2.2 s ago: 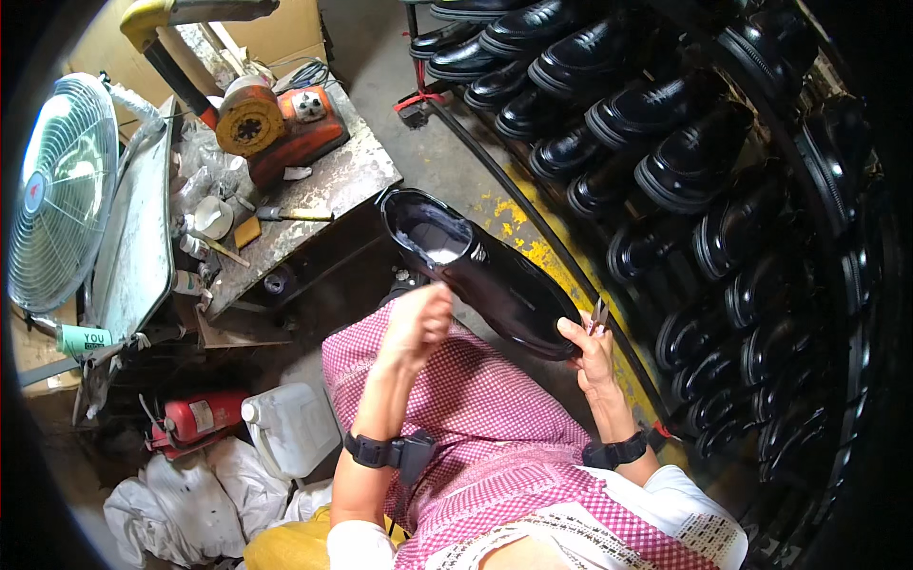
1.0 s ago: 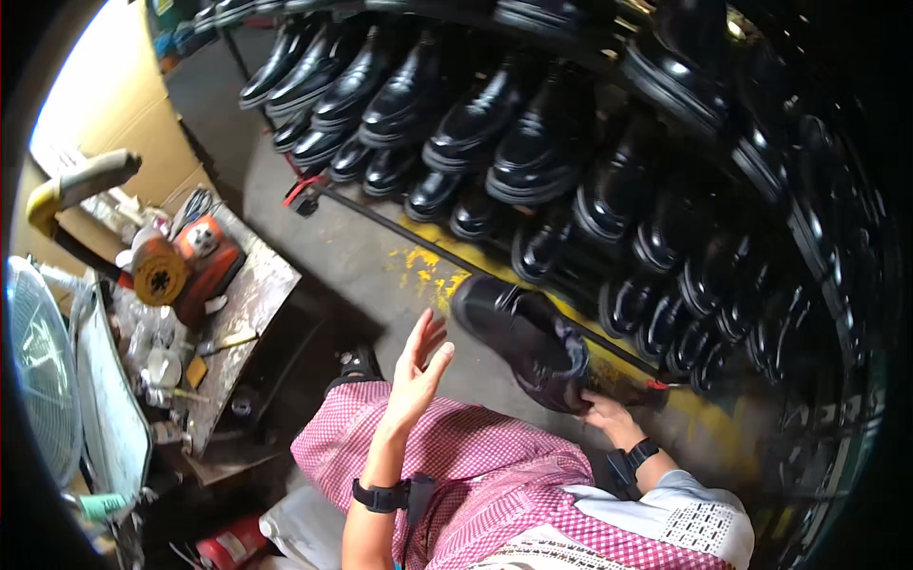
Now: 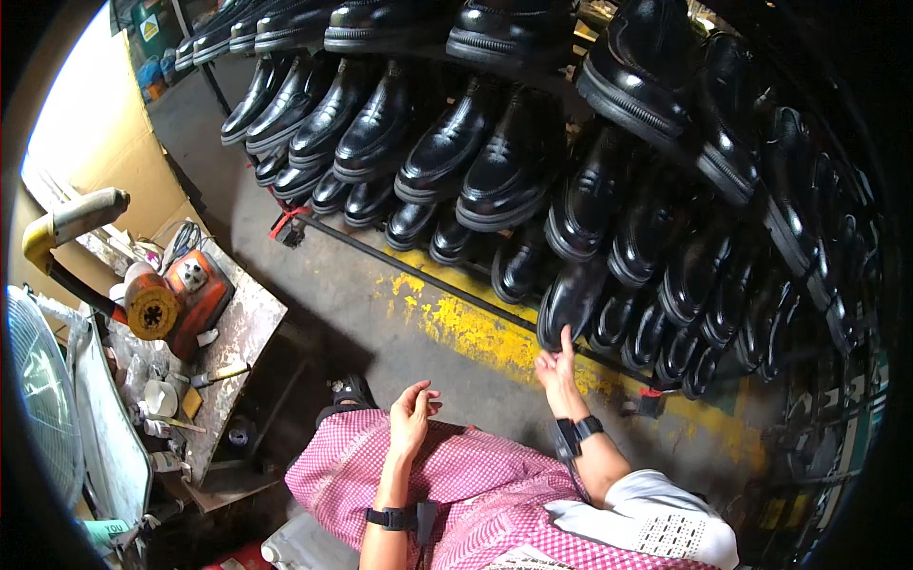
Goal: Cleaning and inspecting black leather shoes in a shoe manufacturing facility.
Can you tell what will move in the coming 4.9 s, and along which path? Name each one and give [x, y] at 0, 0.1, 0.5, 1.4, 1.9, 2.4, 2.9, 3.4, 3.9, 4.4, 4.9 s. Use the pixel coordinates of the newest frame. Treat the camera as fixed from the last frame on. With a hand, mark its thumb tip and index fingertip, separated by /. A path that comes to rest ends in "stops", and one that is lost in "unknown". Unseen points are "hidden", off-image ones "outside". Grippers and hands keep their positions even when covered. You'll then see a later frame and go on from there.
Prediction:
black leather shoe: [516, 265] [516, 265] [516, 265] [414, 365] [327, 358] [324, 357] [329, 362] [272, 273] [179, 206] [162, 182] [167, 181]
left hand: [424, 391]/[428, 384] [421, 391]/[426, 382] [422, 392]/[427, 382] [458, 403]/[392, 370] [348, 413]/[306, 418] [349, 371]/[336, 387] [302, 391]/[309, 398] [353, 397]/[353, 401] stops
right hand: [568, 327]/[555, 340] [566, 304]/[550, 317] [520, 306]/[518, 318] [493, 434]/[491, 420] [414, 401]/[426, 368] [422, 392]/[431, 348] [425, 386]/[433, 343] [341, 291]/[342, 247] [216, 209]/[218, 178] [189, 187]/[196, 155] [192, 185]/[202, 157]

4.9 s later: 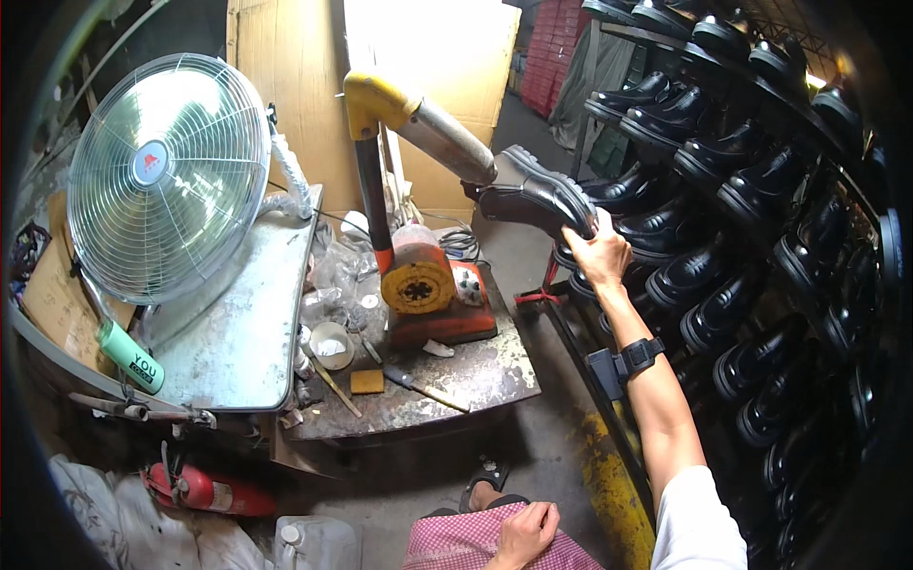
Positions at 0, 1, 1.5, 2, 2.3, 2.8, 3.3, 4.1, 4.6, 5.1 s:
black leather shoe: [535, 197] [653, 463] [649, 508] [616, 517] [631, 541] [701, 514] [712, 476] [719, 470] stops
black leather shoe: [698, 424] [698, 424] [698, 424] [698, 424] [698, 424] [698, 424] [698, 424] [695, 420] [680, 475] [615, 474]
small metal thread snips: hidden [668, 522] [665, 545] [662, 564] outside hidden hidden hidden hidden hidden
left hand: [556, 507]/[551, 507] [623, 459]/[613, 450] [616, 475]/[612, 482] [577, 462]/[572, 483] [425, 466]/[421, 484] [534, 488]/[521, 508] [568, 506]/[553, 519] [579, 505]/[563, 517] [585, 510]/[567, 523] [580, 494]/[578, 480]
right hand: [568, 228]/[591, 213] [648, 513]/[649, 510] [638, 536]/[627, 538] [631, 555]/[617, 560] outside outside [690, 498]/[678, 502] [678, 431]/[683, 420] [655, 526]/[642, 529] [624, 538]/[607, 544]

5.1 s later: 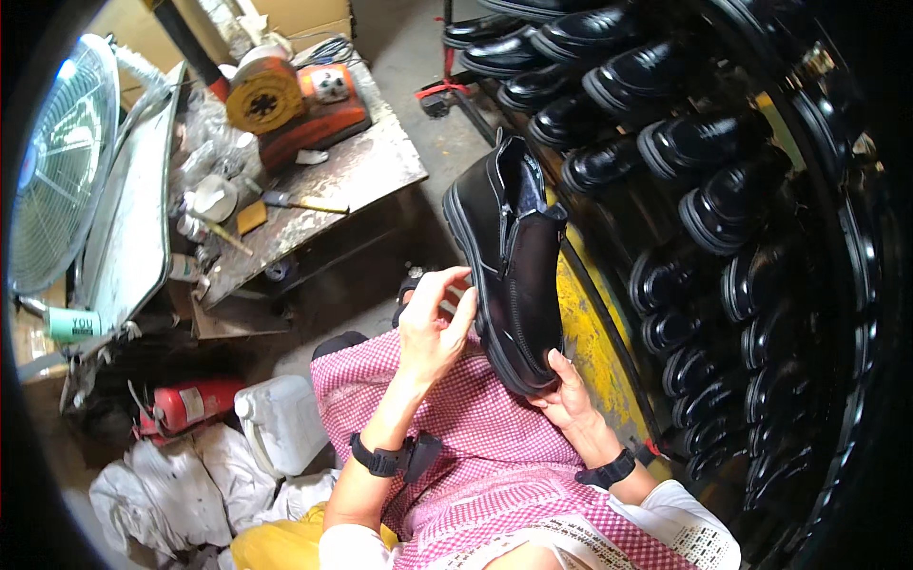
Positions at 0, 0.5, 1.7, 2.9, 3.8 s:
black leather shoe: [511, 264] [470, 269] [508, 288] [515, 263] [520, 277]
left hand: [473, 292]/[466, 272] [429, 278]/[432, 301] [485, 298]/[467, 317] [487, 275]/[498, 277] [504, 285]/[514, 296]
right hand: [553, 352]/[535, 359] [531, 354]/[533, 342] [541, 350]/[563, 341] [541, 353]/[564, 316] [543, 339]/[562, 330]

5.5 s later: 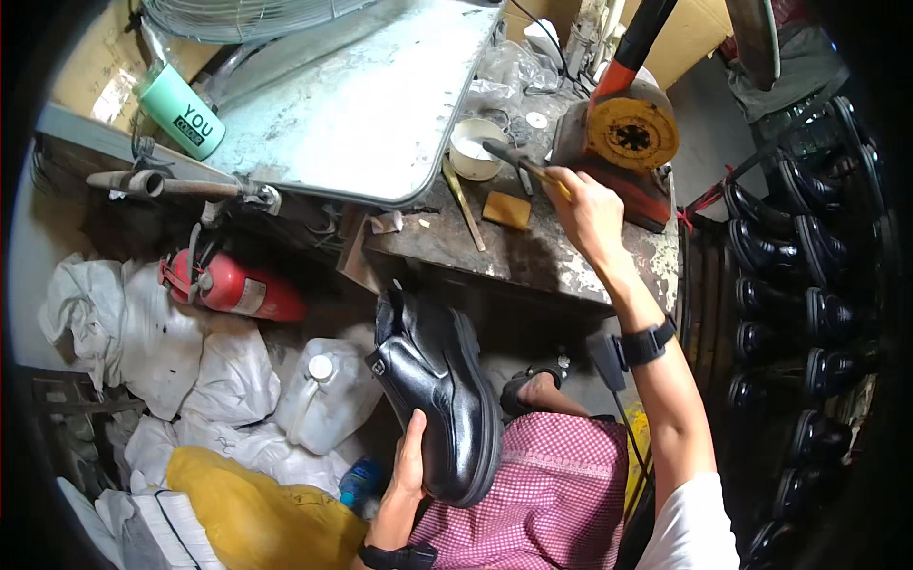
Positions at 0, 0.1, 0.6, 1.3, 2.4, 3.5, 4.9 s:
black leather shoe: [439, 396] [436, 398] [436, 401] [428, 415] [436, 436] [451, 444] [725, 461]
wooden-handled brush with gray head: [525, 165] [512, 149] [527, 155] [525, 451] [520, 484] [492, 539] [641, 520]
left hand: [414, 411]/[451, 407] [410, 417]/[446, 413] [411, 397]/[466, 394] [405, 416]/[443, 411] [412, 438]/[442, 435] [416, 446]/[457, 437] [731, 457]/[733, 429]
right hand: [553, 189]/[554, 177] [525, 164]/[526, 161] [572, 173]/[570, 166] [570, 477]/[565, 466] [565, 499]/[561, 490] [566, 521]/[562, 514] [625, 539]/[623, 534]

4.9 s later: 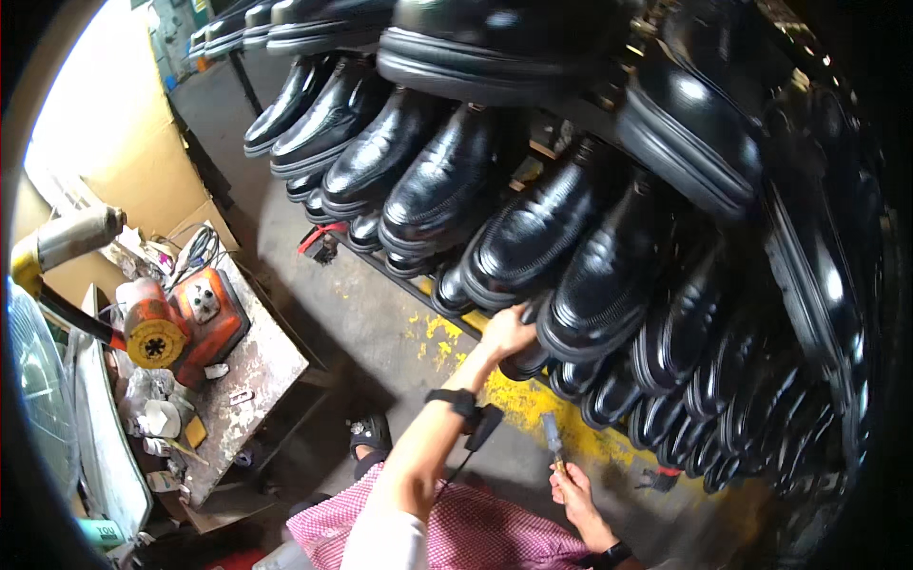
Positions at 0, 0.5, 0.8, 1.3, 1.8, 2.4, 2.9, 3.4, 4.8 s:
black leather shoe: [454, 289] [477, 282] [435, 341] [334, 419] [316, 455] [337, 461] [309, 434] [329, 432] [479, 290]
wooden-handled brush with gray head: [555, 446] [545, 443] [552, 435] [441, 407] [314, 430] [367, 459] [348, 410] [409, 384] [522, 410]
left hand: [548, 325]/[526, 301] [464, 279]/[466, 294] [382, 373]/[397, 384] [302, 494]/[319, 489] [331, 518]/[305, 513] [315, 511]/[308, 509] [287, 514]/[312, 497] [291, 521]/[310, 500] [458, 293]/[459, 303]
right hand: [559, 474]/[555, 470] [546, 471]/[545, 465] [532, 463]/[530, 460] [396, 453]/[389, 439] [341, 454]/[345, 438] [382, 512]/[397, 519] [329, 461]/[337, 462] [379, 415]/[368, 438] [499, 440]/[496, 437]

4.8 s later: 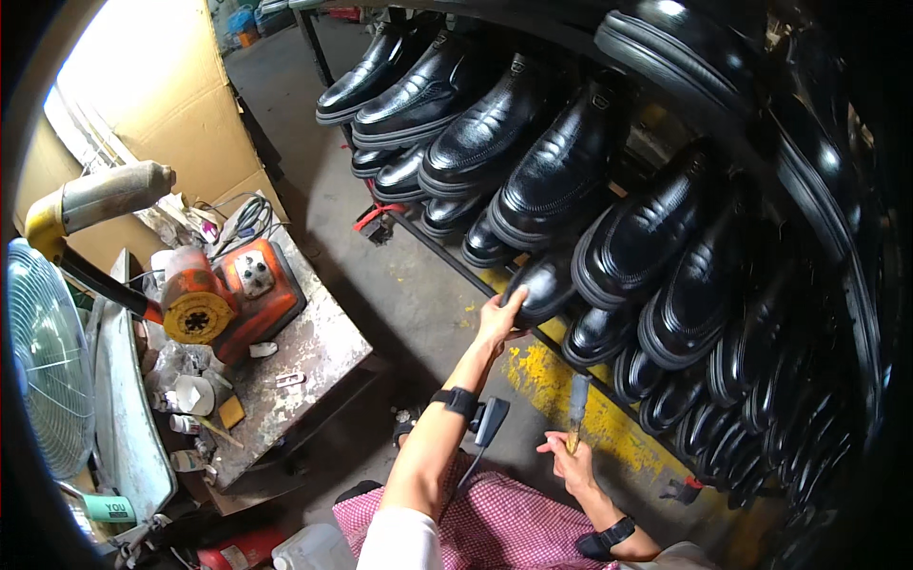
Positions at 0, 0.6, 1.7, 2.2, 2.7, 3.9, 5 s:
black leather shoe: [542, 285] [505, 253] [394, 453] [399, 461] [364, 434] [341, 448] [436, 347]
wooden-handled brush with gray head: [576, 410] [563, 416] [515, 405] [440, 433] [454, 428] [534, 407] [543, 399]
left hand: [523, 287]/[520, 297] [488, 261]/[487, 273] [394, 511]/[371, 471] [390, 504]/[370, 473] [396, 492]/[323, 470] [325, 500]/[353, 471] [406, 375]/[398, 351]
right hand: [552, 440]/[547, 436] [546, 442]/[545, 437] [448, 458]/[456, 436] [408, 488]/[422, 490] [422, 486]/[422, 460] [480, 451]/[477, 427] [522, 433]/[510, 427]

